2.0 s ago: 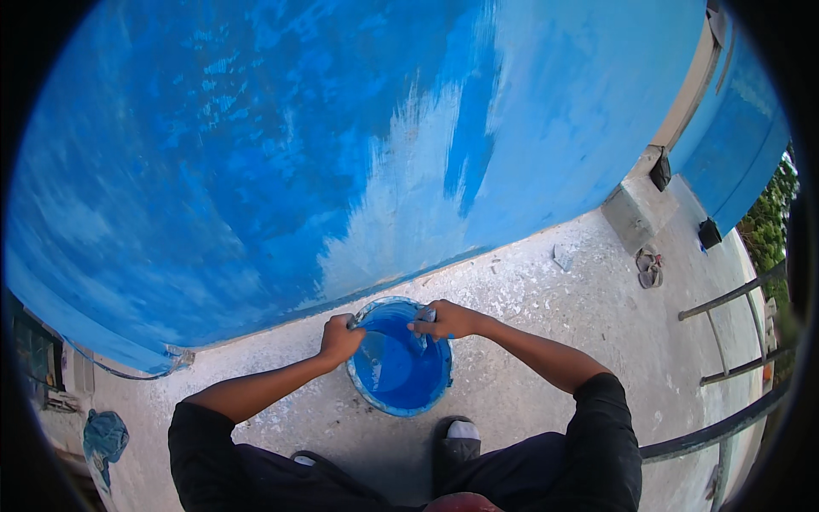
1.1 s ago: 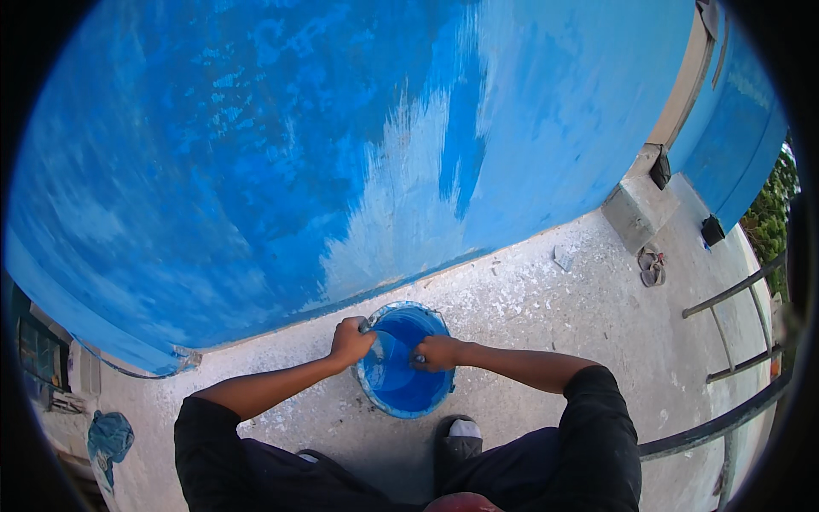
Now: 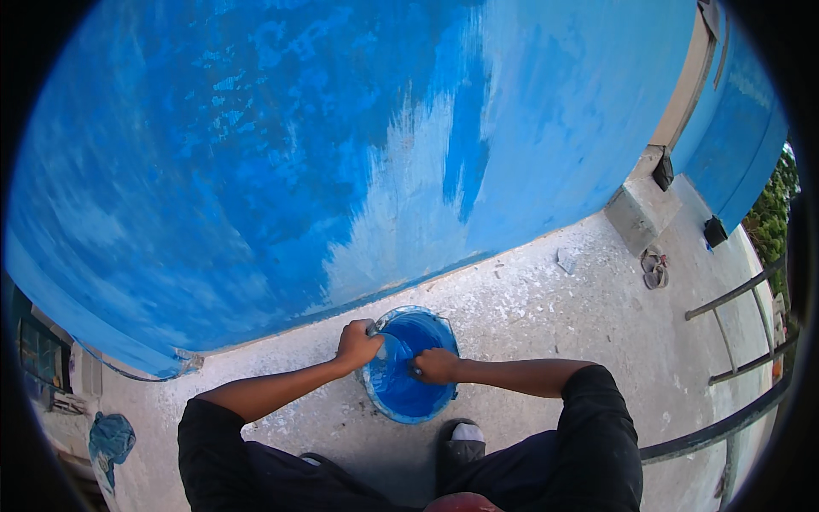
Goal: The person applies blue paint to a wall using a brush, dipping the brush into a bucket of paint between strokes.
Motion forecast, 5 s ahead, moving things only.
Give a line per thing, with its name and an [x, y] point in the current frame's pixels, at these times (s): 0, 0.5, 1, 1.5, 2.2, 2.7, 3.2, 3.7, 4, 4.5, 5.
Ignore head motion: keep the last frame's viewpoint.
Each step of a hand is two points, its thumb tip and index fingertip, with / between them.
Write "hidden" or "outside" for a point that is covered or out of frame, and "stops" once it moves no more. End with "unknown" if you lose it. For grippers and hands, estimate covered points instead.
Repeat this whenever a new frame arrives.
right hand: [411, 375]/[414, 369] [408, 377]/[407, 367] [409, 374]/[408, 367] [405, 378]/[403, 375] [407, 380]/[405, 377] [411, 383]/[407, 382] [410, 381]/[406, 379] [408, 370]/[404, 367] [404, 364]/[403, 370] [402, 366]/[403, 378] [407, 381]/[420, 386]

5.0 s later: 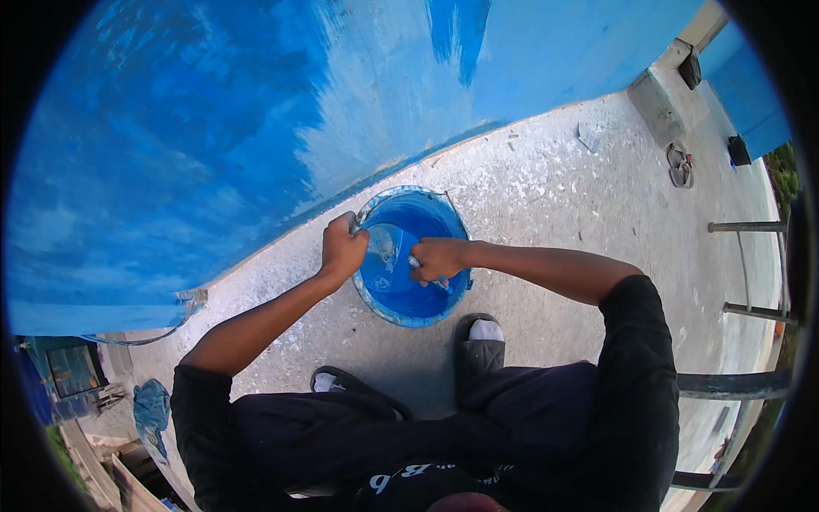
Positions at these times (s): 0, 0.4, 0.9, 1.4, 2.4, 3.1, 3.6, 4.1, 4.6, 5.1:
paintbrush: [426, 273] [429, 263] [402, 249] [411, 266] [450, 54] [457, 83] [474, 62] outside [475, 120] [519, 11]
right hand: [415, 277]/[430, 281] [418, 248]/[424, 264] [405, 256]/[423, 255] [401, 250]/[408, 267] [501, 46]/[471, 56] [483, 76]/[466, 77] [510, 65]/[489, 63] outside [495, 104]/[482, 106] [555, 28]/[533, 20]

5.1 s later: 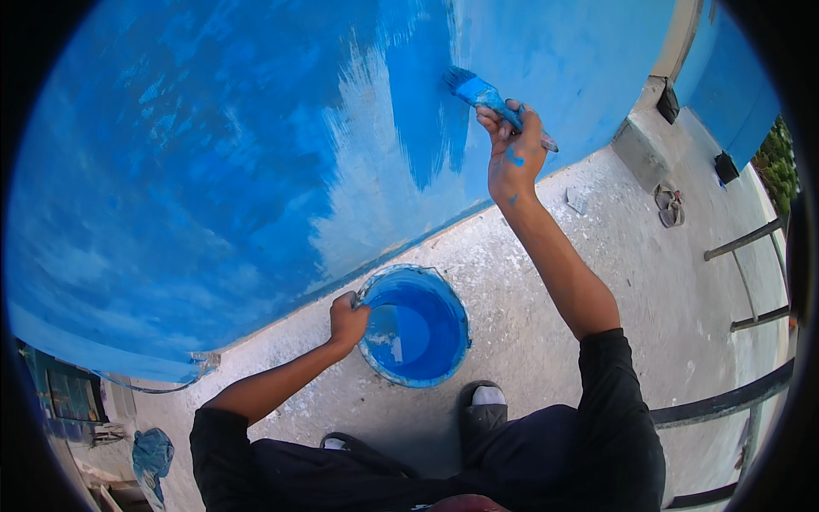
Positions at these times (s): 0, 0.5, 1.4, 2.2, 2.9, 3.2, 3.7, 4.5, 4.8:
paintbrush: [493, 102] [476, 157] [515, 122] [495, 164] [485, 168] [483, 162] [471, 186] [478, 179] [482, 167]
right hand: [524, 114]/[506, 108] [498, 153]/[485, 153] [539, 138]/[524, 134] [519, 166]/[507, 164] [508, 170]/[493, 167] [506, 158]/[491, 159] [490, 178]/[477, 179] [501, 176]/[488, 177] [504, 170]/[491, 170]

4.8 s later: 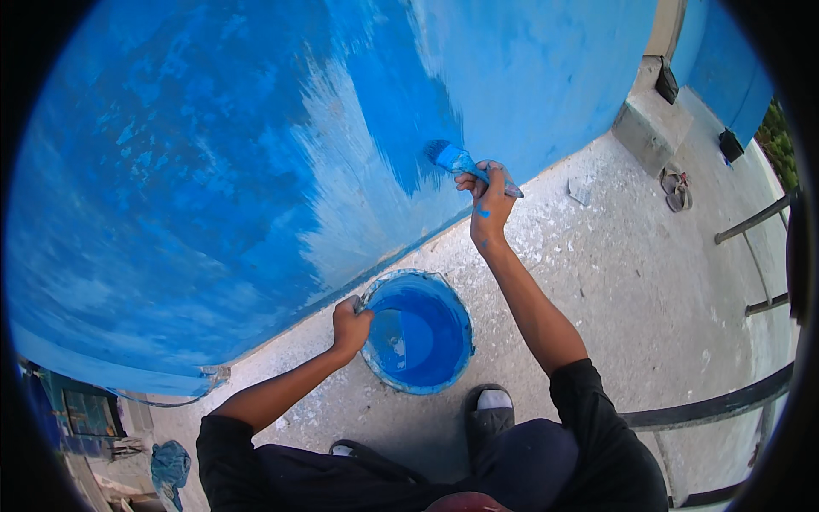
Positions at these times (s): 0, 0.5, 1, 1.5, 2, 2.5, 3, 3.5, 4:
paintbrush: [468, 166] [476, 177] [466, 192] [471, 190] [472, 201] [468, 195] [464, 183] [469, 186] [467, 193]
right hand: [492, 167]/[479, 168] [496, 173]/[483, 174] [483, 186]/[469, 190] [488, 188]/[475, 189] [486, 196]/[475, 199] [484, 191]/[471, 194] [484, 178]/[471, 181] [489, 180]/[477, 182] [487, 189]/[475, 192]

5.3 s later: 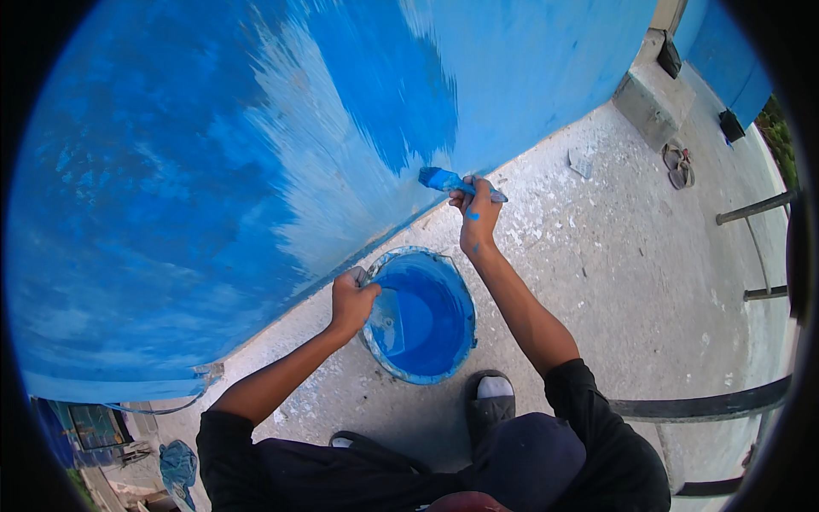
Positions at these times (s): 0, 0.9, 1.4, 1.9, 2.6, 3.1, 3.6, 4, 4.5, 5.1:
blue paint bucket: [417, 316] [406, 320] stops
paintbrush: [458, 184] [471, 137] [436, 184] [436, 211] [445, 200] [447, 160] [456, 170] [460, 209] [463, 159] [469, 175]
left hand: [375, 288]/[361, 293] [352, 299]/[353, 295] [351, 302]/[349, 301] [353, 304]/[346, 311] [348, 311]/[347, 313] stops
right hand: [478, 178]/[466, 181] [506, 147]/[487, 146] [455, 176]/[442, 179] [448, 198]/[439, 202] [464, 191]/[453, 193] [472, 160]/[456, 162] [477, 170]/[463, 170] [470, 200]/[462, 201] [491, 162]/[477, 160] [492, 177]/[481, 173]

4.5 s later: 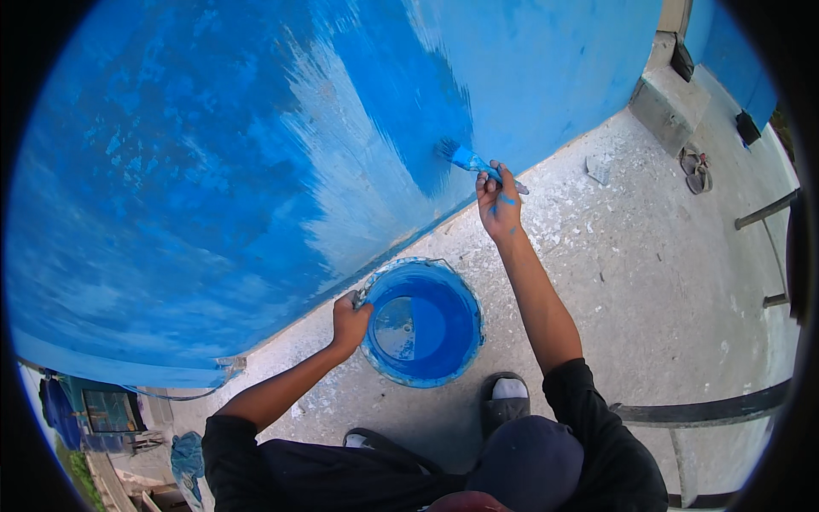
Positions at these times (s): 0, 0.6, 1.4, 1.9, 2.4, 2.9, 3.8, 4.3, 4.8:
paintbrush: [479, 165] [486, 181] [486, 182] [487, 184] [491, 219] [491, 201] [511, 200] [459, 219] [512, 183]
right hand: [505, 168]/[492, 166] [507, 182]/[497, 179] [509, 183]/[497, 181] [509, 186]/[499, 185] [506, 214]/[497, 211] [504, 200]/[496, 200] [520, 196]/[513, 191] [466, 214]/[456, 216] [512, 184]/[506, 182]

